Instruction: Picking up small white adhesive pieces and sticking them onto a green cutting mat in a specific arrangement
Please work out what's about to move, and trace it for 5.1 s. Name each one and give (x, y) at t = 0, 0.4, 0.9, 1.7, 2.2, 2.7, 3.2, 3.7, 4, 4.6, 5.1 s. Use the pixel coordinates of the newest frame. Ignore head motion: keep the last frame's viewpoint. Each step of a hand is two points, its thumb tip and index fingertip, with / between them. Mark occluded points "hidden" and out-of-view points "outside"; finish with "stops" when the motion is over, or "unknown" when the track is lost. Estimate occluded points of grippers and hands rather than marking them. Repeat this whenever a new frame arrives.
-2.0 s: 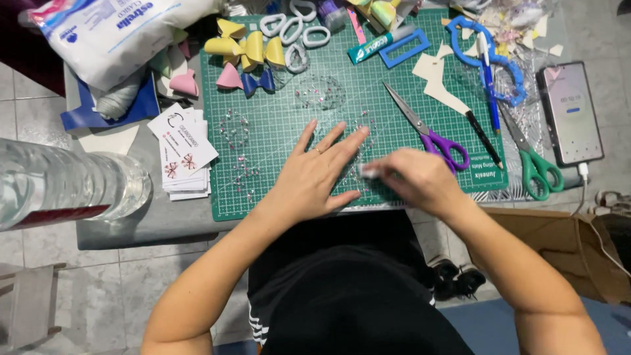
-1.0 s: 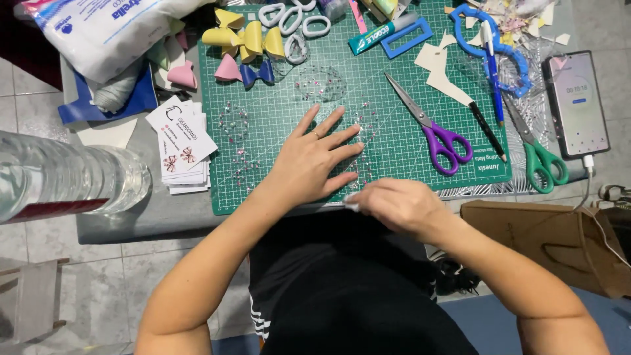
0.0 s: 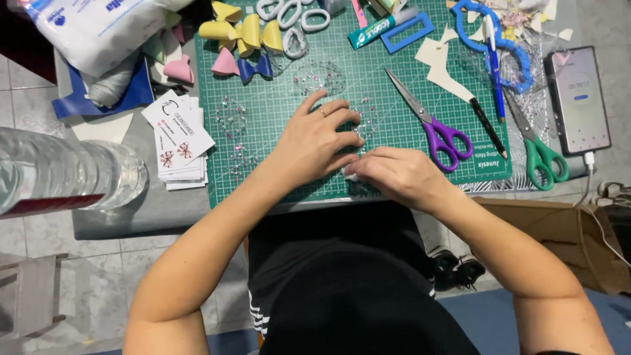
white cotton wad: (351, 173) (357, 186) (360, 205) (412, 185) (431, 148) (349, 167) (359, 130) (344, 184) (334, 151) (348, 166) (359, 141)
clear glitter vinyl bow cutout: (363, 143) (364, 144) (365, 146) (348, 198) (346, 168) (350, 172) (347, 168) (345, 167) (342, 170) (350, 166) (347, 158)
left hand: (356, 160)/(355, 145) (357, 158)/(357, 142) (358, 158)/(359, 142) (340, 190)/(336, 184) (341, 177)/(335, 158) (360, 212)/(345, 181) (360, 215)/(344, 180) (360, 217)/(341, 181) (362, 219)/(342, 183) (363, 214)/(343, 176) (359, 206)/(343, 173)
right hand: (357, 174)/(349, 170) (363, 191)/(359, 188) (365, 205)/(356, 204) (410, 188)/(437, 187) (424, 151)/(451, 155) (352, 171)/(353, 163) (367, 132)/(367, 130) (351, 188)/(359, 198) (345, 148)/(336, 146) (353, 171)/(359, 166) (363, 143)/(372, 147)

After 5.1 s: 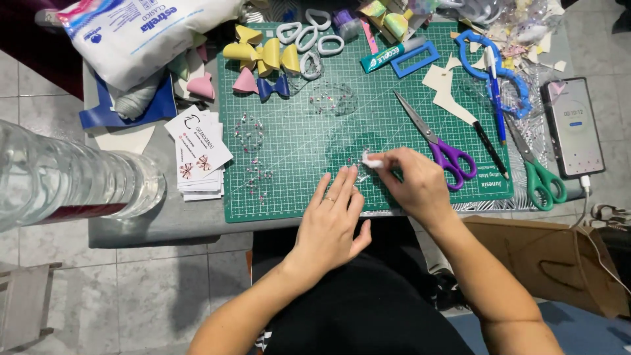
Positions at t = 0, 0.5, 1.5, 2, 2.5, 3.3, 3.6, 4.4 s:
white cotton wad: (371, 160) (395, 125) (349, 170) (344, 173) (351, 169) (345, 189) (354, 216) (371, 184)
clear glitter vinyl bow cutout: (359, 176) (354, 167) (355, 157) (354, 159) (353, 154) (351, 158) stops
left hand: (370, 222)/(356, 190) (368, 199)/(356, 171) (359, 206)/(341, 123) (359, 208)/(343, 126) (343, 171)/(340, 119) stops
right hand: (374, 162)/(383, 165) (400, 130)/(414, 131) (355, 170)/(353, 166) (353, 173)/(350, 171) (359, 169)/(356, 166) (353, 192)/(351, 189) (359, 216)/(359, 212) (375, 181)/(391, 167)

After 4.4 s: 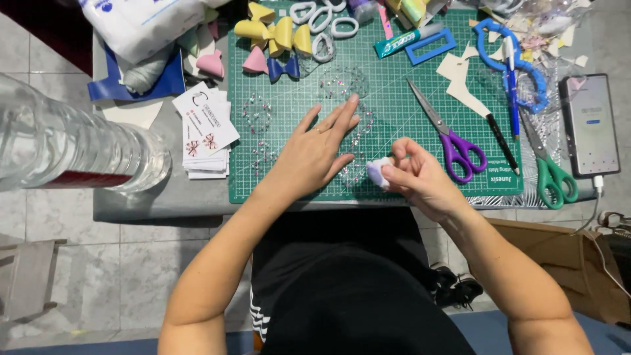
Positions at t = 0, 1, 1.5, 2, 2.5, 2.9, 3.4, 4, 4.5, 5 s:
white cotton wad: (379, 172) (430, 156) (412, 138) (379, 118) (357, 141) (357, 139) (360, 136) (350, 153) (364, 127) (352, 139)
clear glitter vinyl bow cutout: (359, 144) (283, 139) stops
clear glitter vinyl bow cutout: (343, 83) (341, 80) (355, 121) (360, 139) (361, 136) (357, 137) (357, 137) (359, 135) (359, 137) (354, 134)
left hand: (355, 156)/(354, 101) (379, 78)/(358, 78) (367, 149)/(363, 152) (363, 177)/(356, 169) (366, 192)/(359, 162) (367, 195)/(358, 164) (369, 200)/(358, 164) (368, 201)/(356, 167) (367, 203)/(358, 165) (364, 198)/(357, 166)
right hand: (383, 169)/(400, 155) (435, 159)/(453, 145) (416, 138)/(439, 130) (379, 119)/(398, 108) (366, 146)/(374, 144) (365, 145)/(377, 137) (365, 143)/(371, 135) (355, 155)/(358, 148) (375, 134)/(374, 125) (360, 144)/(357, 135)

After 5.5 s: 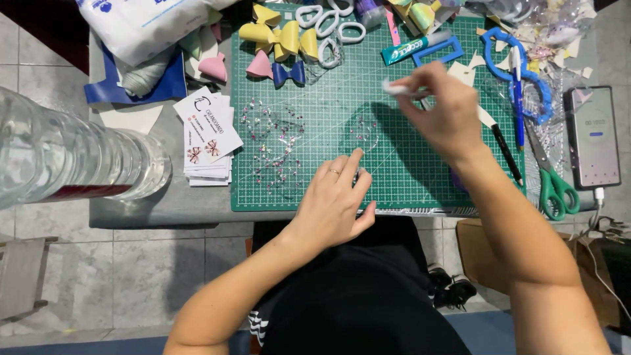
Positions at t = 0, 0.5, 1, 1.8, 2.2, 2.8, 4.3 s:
white cotton wad: (394, 89) (372, 105) (370, 119) (366, 99) (363, 107) (370, 124) (375, 126)
clear glitter vinyl bow cutout: (362, 140) (363, 139) (364, 139) (365, 145) (363, 146) (362, 148) (370, 150)
left hand: (374, 204)/(361, 178) (381, 205)/(364, 174) (382, 205)/(365, 171) (375, 200)/(368, 153) (374, 201)/(368, 155) (370, 201)/(366, 154) (370, 182)/(359, 103)
right hand: (396, 95)/(412, 83) (376, 110)/(387, 107) (376, 124)/(387, 121) (376, 102)/(382, 100) (373, 107)/(377, 110) (378, 126)/(385, 123) (387, 131)/(390, 130)

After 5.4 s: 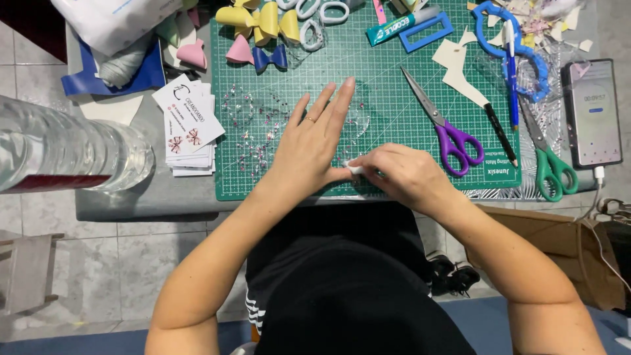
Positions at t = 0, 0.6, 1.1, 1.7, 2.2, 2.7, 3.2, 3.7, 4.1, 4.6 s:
white cotton wad: (354, 168) (351, 170) (344, 159) (350, 159) (360, 175) (361, 185) (365, 199) (372, 190) (363, 172) (369, 193)
left hand: (351, 183)/(350, 83) (352, 178)/(349, 114) (354, 181)/(350, 112) (353, 180)/(350, 113) (356, 179)/(349, 114) (356, 163)/(345, 117) stops
right hand: (360, 168)/(359, 168) (355, 168)/(355, 170) (349, 158)/(351, 153) (356, 163)/(359, 155) (364, 177)/(371, 180) (375, 186)/(362, 183) (379, 198)/(376, 198) (386, 195)/(397, 189) (369, 173)/(375, 179) (372, 196)/(393, 187)

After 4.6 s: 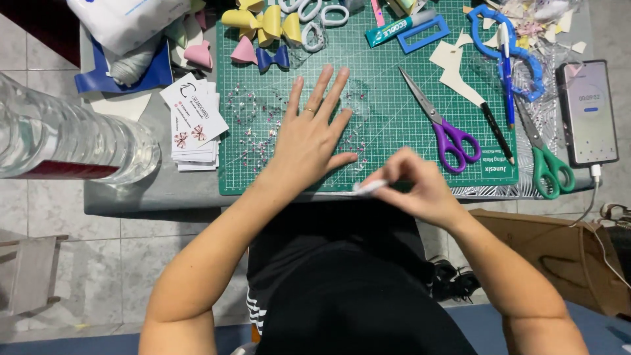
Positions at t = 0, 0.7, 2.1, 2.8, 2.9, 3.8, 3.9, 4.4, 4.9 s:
white cotton wad: (368, 187) (417, 158) (365, 114) (372, 102) (357, 129) (365, 108) (348, 147) (345, 154) (346, 155)
clear glitter vinyl bow cutout: (355, 128) (349, 113) (358, 144) (356, 144) (355, 144) (356, 150) (353, 152) stops
left hand: (354, 159)/(349, 112) (347, 141)/(351, 137) (359, 191)/(358, 161) (356, 195)/(356, 162) (356, 196)/(358, 161) (344, 201)/(352, 167) stops
right hand: (370, 190)/(392, 180) (425, 160)/(438, 152) (371, 117)/(381, 117) (380, 111)/(393, 106) (365, 132)/(376, 128) (372, 114)/(384, 109) (354, 154)/(355, 143) (353, 158)/(361, 152) (352, 159)/(360, 150)

